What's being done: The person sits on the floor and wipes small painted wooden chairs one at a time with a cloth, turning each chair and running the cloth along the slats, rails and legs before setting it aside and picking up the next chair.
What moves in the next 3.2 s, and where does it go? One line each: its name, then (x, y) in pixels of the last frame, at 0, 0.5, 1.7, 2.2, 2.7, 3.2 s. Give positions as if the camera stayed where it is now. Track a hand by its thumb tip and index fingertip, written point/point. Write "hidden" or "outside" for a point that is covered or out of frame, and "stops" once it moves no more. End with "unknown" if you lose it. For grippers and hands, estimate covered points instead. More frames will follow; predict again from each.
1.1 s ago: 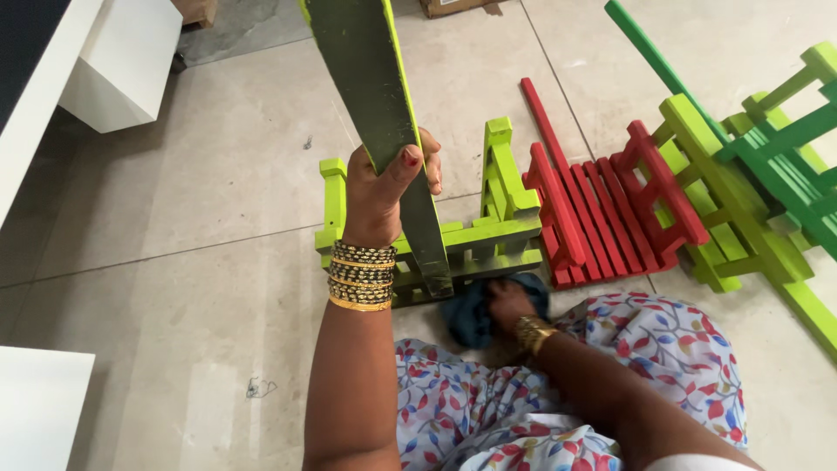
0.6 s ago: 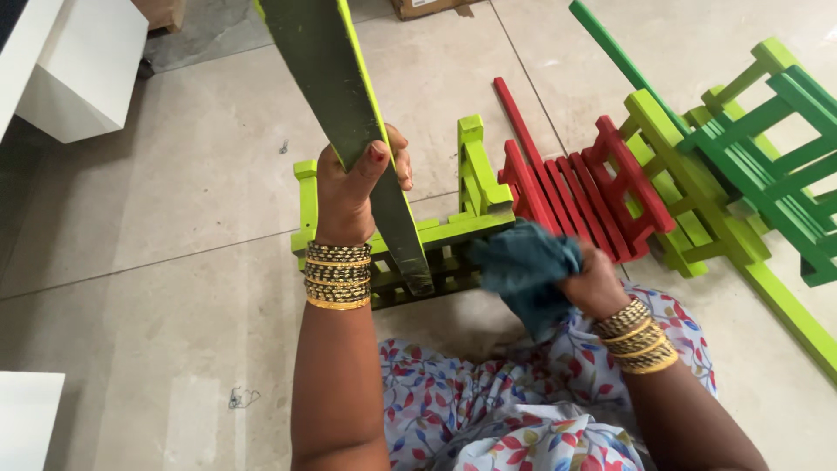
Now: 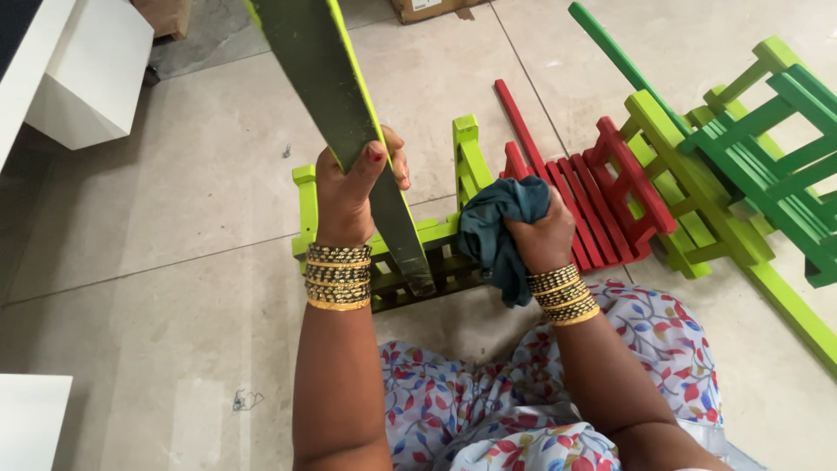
dark teal cloth: (498, 232) (500, 227) (474, 143) (555, 199) (558, 225) (543, 257)
left hand: (376, 145)/(395, 147) (380, 145)/(399, 145) (378, 147)/(398, 148) (375, 147)/(396, 147) (375, 142)/(396, 143) (377, 168)/(372, 147)
right hand: (508, 207)/(532, 188) (501, 238)/(509, 210) (487, 152)/(471, 140) (557, 200)/(546, 184) (552, 218)/(546, 203) (540, 242)/(537, 224)

